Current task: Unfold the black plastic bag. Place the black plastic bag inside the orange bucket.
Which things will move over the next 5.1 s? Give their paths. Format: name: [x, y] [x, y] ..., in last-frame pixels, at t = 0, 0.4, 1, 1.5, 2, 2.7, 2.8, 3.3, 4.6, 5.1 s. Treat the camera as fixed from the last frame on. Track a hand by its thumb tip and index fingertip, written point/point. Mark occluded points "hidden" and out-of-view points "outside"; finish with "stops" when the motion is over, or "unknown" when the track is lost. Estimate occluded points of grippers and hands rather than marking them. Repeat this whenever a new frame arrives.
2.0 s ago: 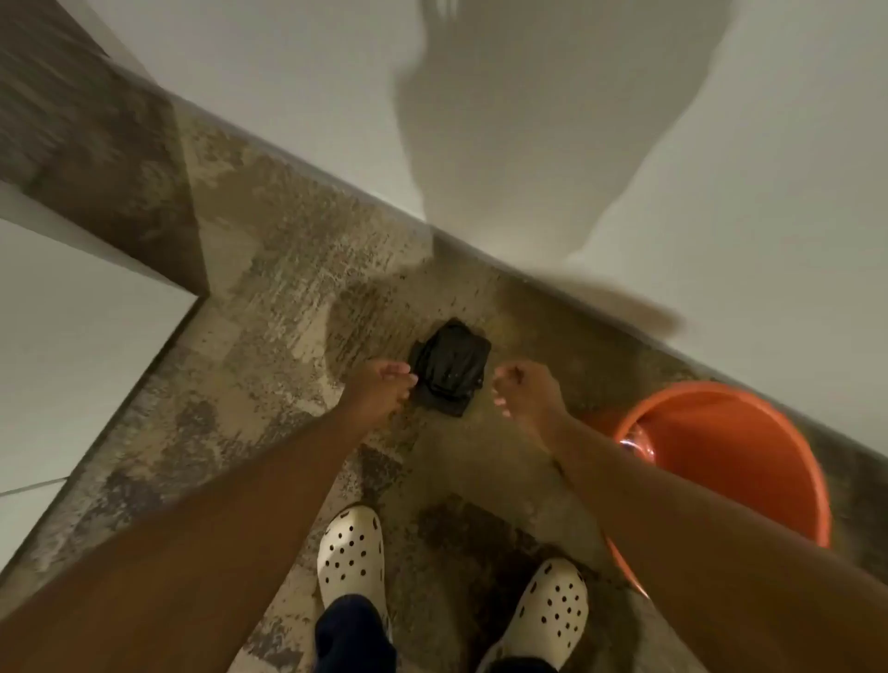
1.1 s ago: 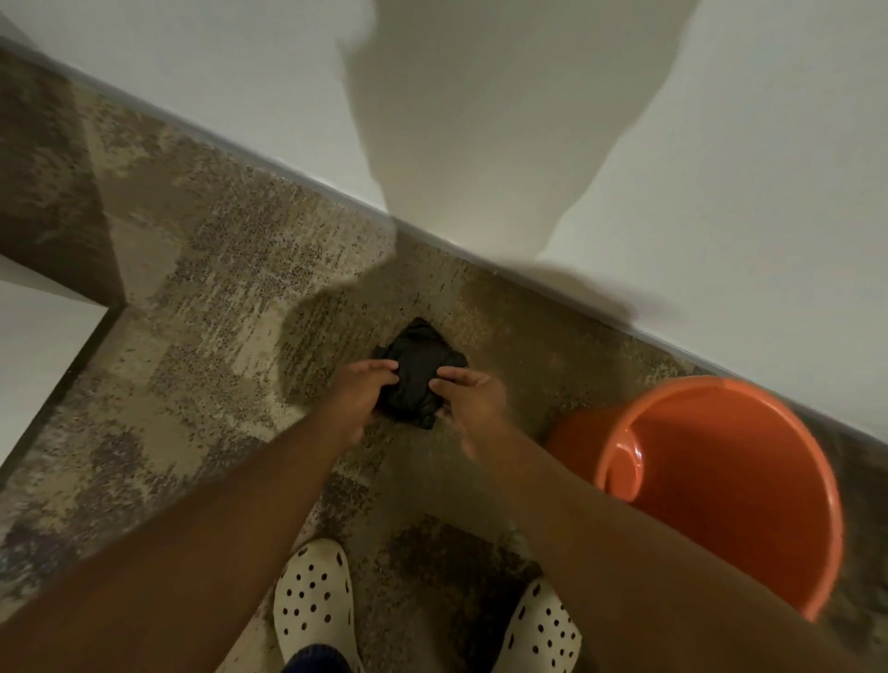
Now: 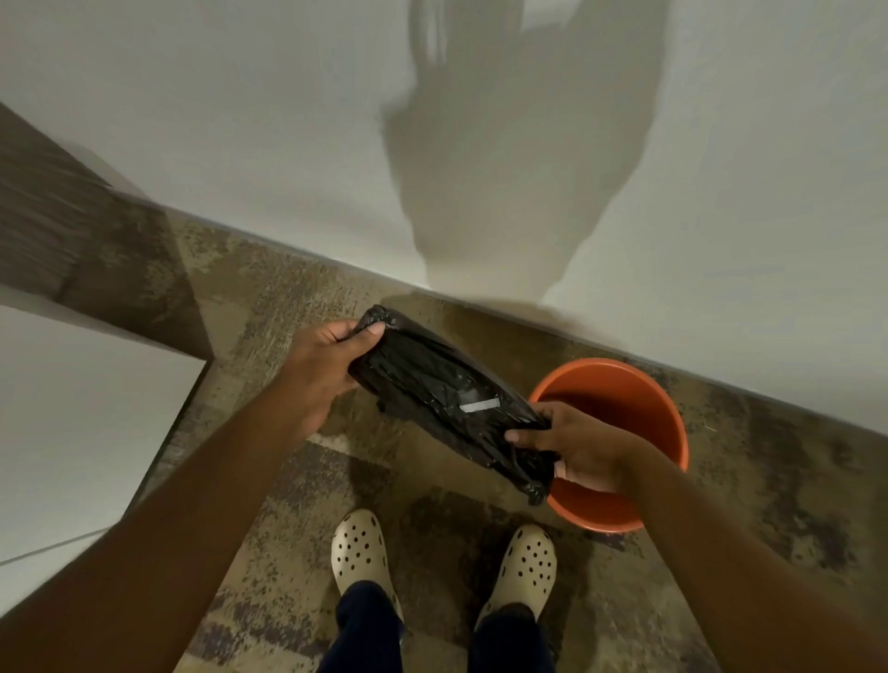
black plastic bag: [451, 400] [455, 406] [477, 417] [492, 417] [472, 420] [490, 420] [494, 425] [538, 406] [616, 455] [611, 438]
left hand: [378, 329]/[389, 334] [436, 373]/[424, 349] [448, 356]/[455, 348] [474, 433]/[483, 416] [443, 443]/[457, 393] [336, 378]/[352, 375] [359, 384]/[375, 381] [405, 381]/[413, 368] [614, 430]/[609, 427] [520, 395]/[526, 384]
right hand: [504, 446]/[485, 433] [451, 443]/[476, 364] [501, 368]/[495, 365] [539, 349]/[532, 348] [510, 429]/[515, 393] [663, 407]/[648, 399] [657, 412]/[643, 404] [675, 436]/[666, 425] [628, 444]/[633, 432] [694, 461]/[689, 453]

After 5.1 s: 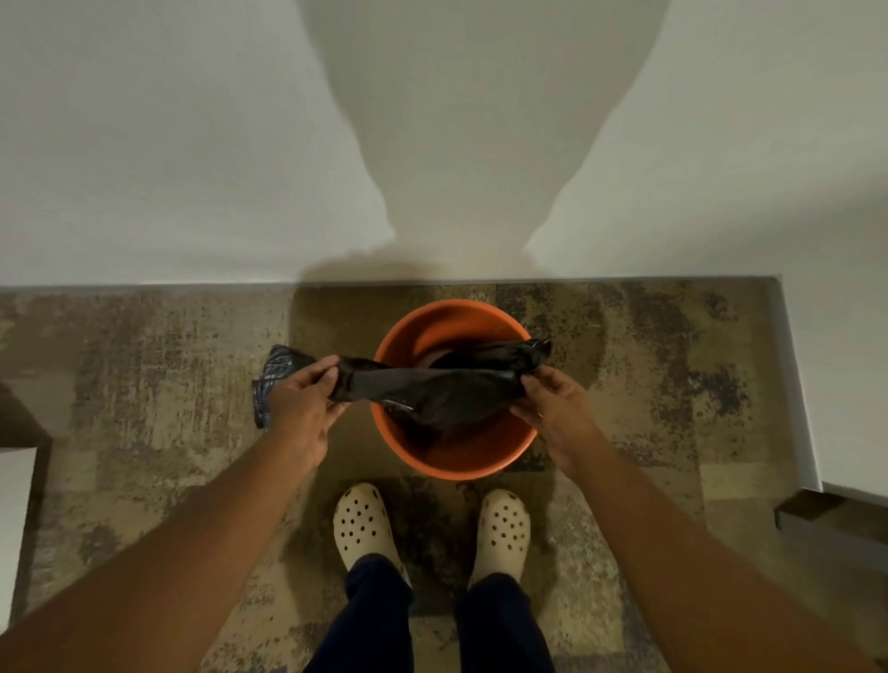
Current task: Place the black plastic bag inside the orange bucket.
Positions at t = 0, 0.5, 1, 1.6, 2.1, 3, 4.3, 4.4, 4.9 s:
black plastic bag: [441, 389] [468, 417] [483, 427] [453, 418] [451, 415] [449, 355] [458, 370] [460, 371] [457, 381]
left hand: [336, 377]/[339, 362] [392, 386]/[387, 389] [436, 425]/[426, 396] [364, 382]/[369, 374] [363, 350]/[365, 356] [383, 307]/[376, 314] [338, 386]/[349, 394] [370, 367]/[358, 375] [358, 442]/[361, 434]
right hand: [526, 383]/[521, 375] [518, 434]/[543, 391] [531, 379]/[524, 377] [555, 388]/[548, 388] [527, 371]/[528, 375] [507, 300]/[510, 309] [552, 412]/[547, 412] [547, 412]/[545, 408] [546, 431]/[553, 421]

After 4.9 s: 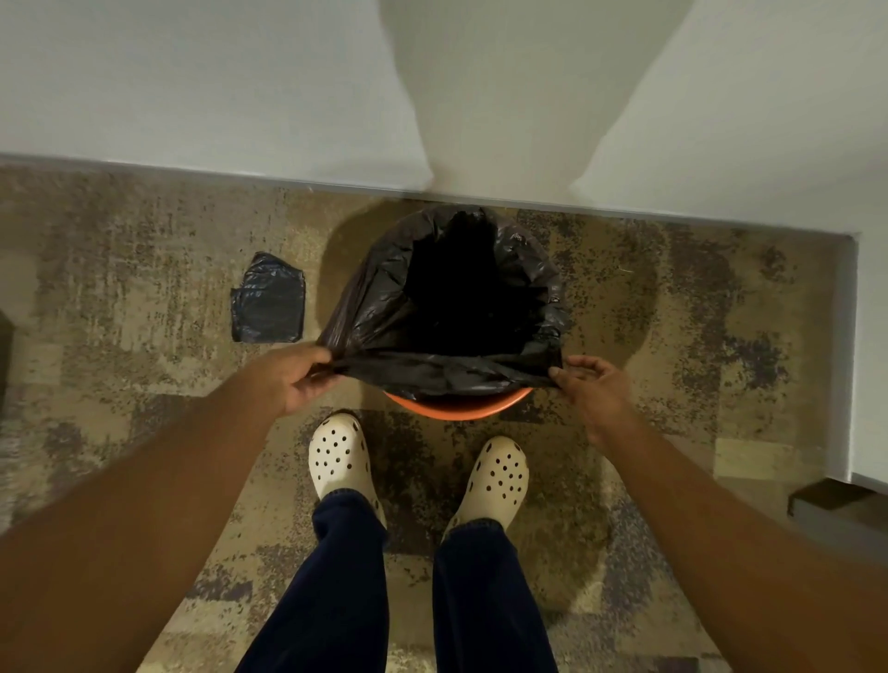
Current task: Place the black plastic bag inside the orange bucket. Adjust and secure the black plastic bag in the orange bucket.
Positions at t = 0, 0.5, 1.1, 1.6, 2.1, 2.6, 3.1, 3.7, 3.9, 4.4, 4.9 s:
black plastic bag: [455, 305] [459, 311] [454, 322] [450, 310] [455, 318] [454, 315] [454, 312] [454, 309] [454, 308] [453, 312] [455, 326]
left hand: [333, 362]/[337, 354] [355, 391]/[365, 379] [358, 389]/[374, 382] [367, 381]/[362, 374] [390, 413]/[392, 399] [440, 434]/[434, 420] [434, 428]/[434, 417] [436, 429]/[438, 422] [423, 409]/[425, 408] [421, 411]/[420, 394] [349, 312]/[350, 321]
right hand: [553, 374]/[564, 364] [561, 373]/[543, 373] [528, 424]/[536, 410] [529, 388]/[540, 388] [504, 413]/[506, 398] [468, 429]/[468, 413] [454, 430]/[457, 411] [442, 432]/[443, 420] [446, 426]/[446, 413] [475, 391]/[454, 394] [550, 357]/[545, 373]

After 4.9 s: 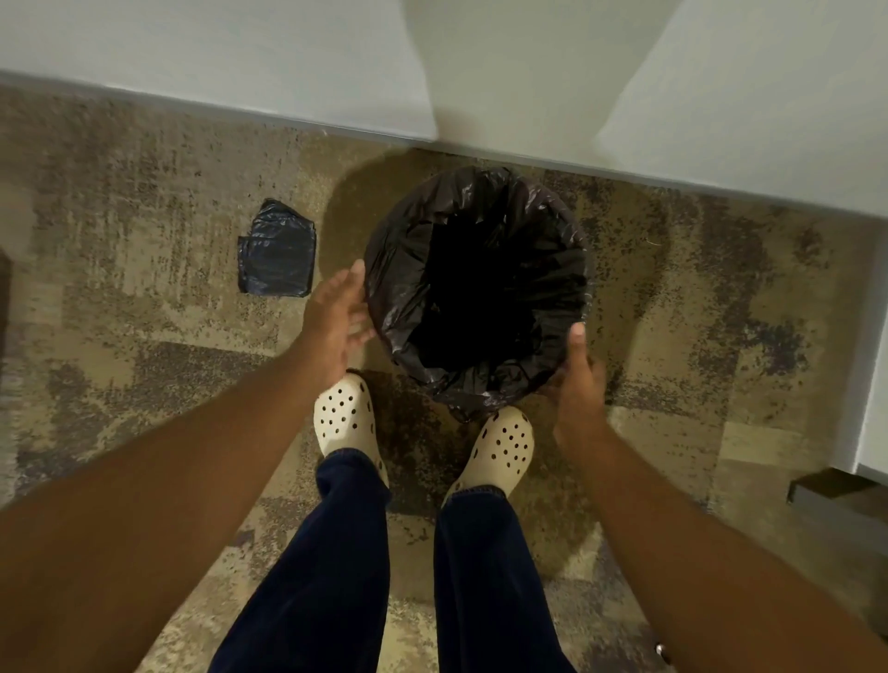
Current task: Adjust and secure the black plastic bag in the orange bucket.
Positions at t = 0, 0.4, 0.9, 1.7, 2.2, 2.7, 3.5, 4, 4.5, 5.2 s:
left hand: [366, 265]/[365, 275] [371, 257]/[383, 268] [372, 247]/[383, 274] [355, 302]/[376, 303] [427, 371]/[430, 339] [431, 331]/[430, 305] [456, 350]/[454, 327] [459, 381]/[445, 365] [453, 339]/[447, 308] [365, 258]/[357, 249]
right hand: [575, 327]/[564, 344] [584, 309]/[557, 314] [567, 343]/[559, 333] [551, 366]/[539, 360] [460, 377]/[466, 348] [461, 350]/[468, 324] [483, 283]/[462, 261] [451, 348]/[454, 311] [471, 320]/[478, 284] [561, 308]/[580, 297]

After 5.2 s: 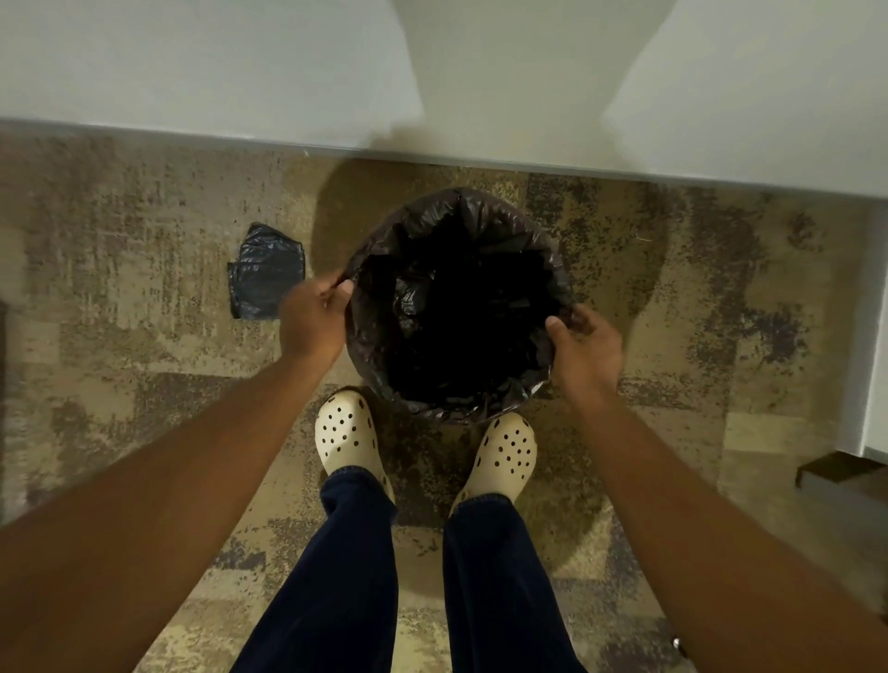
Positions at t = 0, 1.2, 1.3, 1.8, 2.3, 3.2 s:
black plastic bag: [458, 305] [715, 360] [750, 370] [826, 374] [867, 350] [883, 332]
orange bucket: [458, 307] [714, 362] [749, 371] [824, 375] [864, 350] [881, 333]
left hand: [351, 284]/[343, 274] [630, 287]/[618, 267] [666, 292]/[652, 270] [777, 278]/[760, 259] [829, 253]/[812, 237] [853, 238]/[839, 226]
right hand: [552, 320]/[571, 307] [822, 431]/[827, 423] [850, 443]/[854, 437] outside outside outside

